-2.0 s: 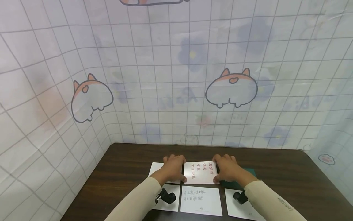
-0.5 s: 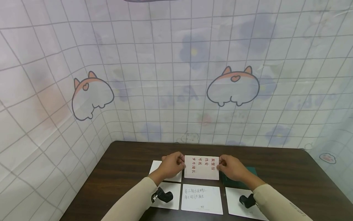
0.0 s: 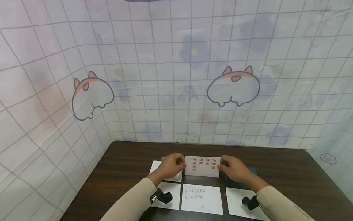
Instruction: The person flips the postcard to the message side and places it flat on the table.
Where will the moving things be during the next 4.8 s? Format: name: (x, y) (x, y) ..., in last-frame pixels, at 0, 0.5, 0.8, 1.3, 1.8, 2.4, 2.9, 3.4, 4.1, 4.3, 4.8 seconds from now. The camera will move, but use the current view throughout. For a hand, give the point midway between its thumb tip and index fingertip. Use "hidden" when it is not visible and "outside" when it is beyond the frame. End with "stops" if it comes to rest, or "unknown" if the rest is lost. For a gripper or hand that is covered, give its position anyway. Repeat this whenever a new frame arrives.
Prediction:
left hand: (184, 161) (184, 161) (184, 161) (184, 162) (185, 165) (186, 170) (186, 171) (186, 172) (186, 173) (186, 173) (190, 169)
right hand: (218, 164) (217, 164) (216, 165) (217, 166) (215, 167) (215, 171) (215, 173) (214, 174) (214, 175) (214, 175) (218, 171)

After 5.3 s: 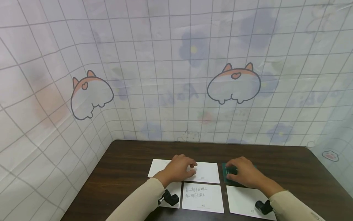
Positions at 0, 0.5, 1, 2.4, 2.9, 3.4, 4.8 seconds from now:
left hand: (195, 166) (200, 166) (204, 167) (215, 167) (219, 167) (222, 169) (222, 168)
right hand: (223, 169) (228, 170) (231, 170) (242, 170) (247, 171) (252, 172) (251, 171)

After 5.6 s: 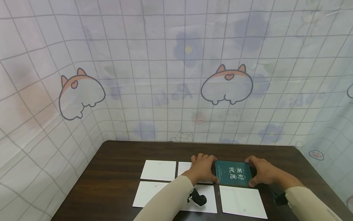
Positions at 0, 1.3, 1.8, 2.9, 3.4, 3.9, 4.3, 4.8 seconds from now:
dark green postcard with white back: (233, 174) (234, 170) (234, 168) (235, 167) (234, 168) (235, 169) (235, 172) (235, 173)
left hand: (216, 168) (214, 159) (214, 161) (213, 162) (214, 163) (216, 167) (217, 170) (217, 172)
right hand: (244, 171) (247, 164) (249, 167) (247, 167) (247, 168) (246, 168) (246, 171) (246, 173)

